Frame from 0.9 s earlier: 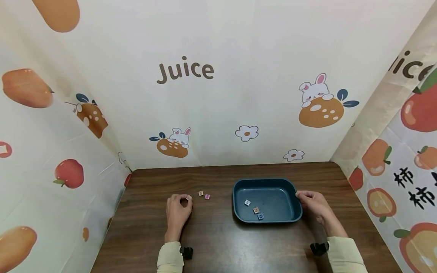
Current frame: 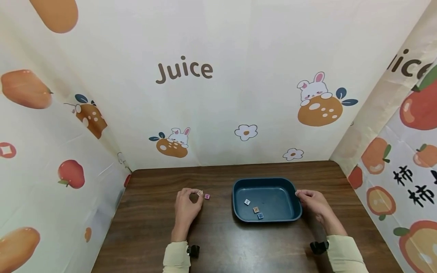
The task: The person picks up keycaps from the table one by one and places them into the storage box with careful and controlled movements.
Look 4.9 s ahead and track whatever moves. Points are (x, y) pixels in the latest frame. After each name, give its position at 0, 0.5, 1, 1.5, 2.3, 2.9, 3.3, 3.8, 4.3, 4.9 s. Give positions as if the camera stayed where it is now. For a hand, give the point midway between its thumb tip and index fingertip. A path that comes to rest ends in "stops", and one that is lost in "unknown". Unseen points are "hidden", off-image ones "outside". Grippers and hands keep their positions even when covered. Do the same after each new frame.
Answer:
pale orange keycap: (200, 193) (209, 192) (217, 191) (228, 192) (237, 193) (242, 196) (245, 198) (243, 198) (239, 193) (239, 193)
left hand: (201, 196) (210, 196) (219, 194) (230, 195) (239, 196) (243, 198) (246, 201) (246, 201) (232, 194) (215, 194)

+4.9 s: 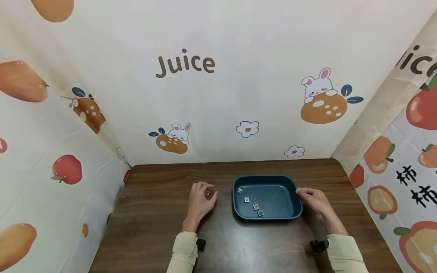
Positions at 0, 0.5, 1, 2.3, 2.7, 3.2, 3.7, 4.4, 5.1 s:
pink keycap: (207, 193) (207, 193) (208, 194) (207, 195) (209, 194) (210, 193) (216, 192) (225, 190) (234, 192)
left hand: (216, 192) (210, 193) (209, 197) (209, 198) (210, 197) (211, 196) (217, 196) (226, 194) (235, 196)

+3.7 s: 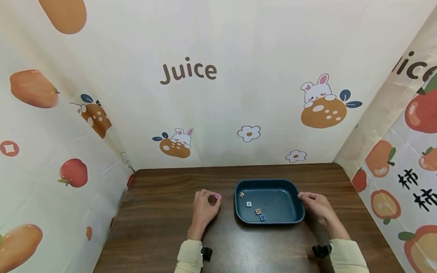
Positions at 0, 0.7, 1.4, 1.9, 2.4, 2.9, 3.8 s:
pink keycap: (218, 196) (227, 194) (235, 196) (238, 196) (243, 197) (247, 197) (250, 200)
left hand: (220, 199) (228, 197) (237, 199) (240, 200) (245, 200) (248, 200) (252, 203)

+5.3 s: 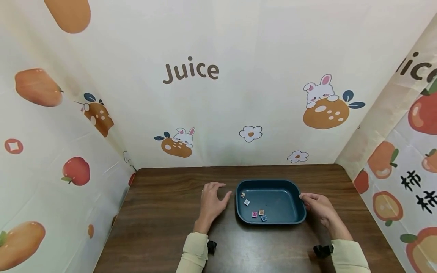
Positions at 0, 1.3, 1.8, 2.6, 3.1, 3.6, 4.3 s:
pale orange keycap: (204, 192) (204, 192) (204, 192) (205, 192) (205, 192) (206, 192) (213, 192)
left hand: (229, 190) (205, 193) (205, 194) (205, 196) (205, 196) (207, 195) (213, 195)

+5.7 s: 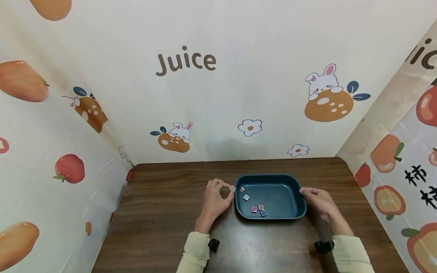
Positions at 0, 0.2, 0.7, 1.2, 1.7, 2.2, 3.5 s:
pale orange keycap: (232, 188) (235, 188) (240, 188) (245, 190) (249, 192) (251, 194) (252, 196)
left hand: (233, 192) (236, 192) (240, 191) (245, 194) (249, 195) (252, 198) (256, 198)

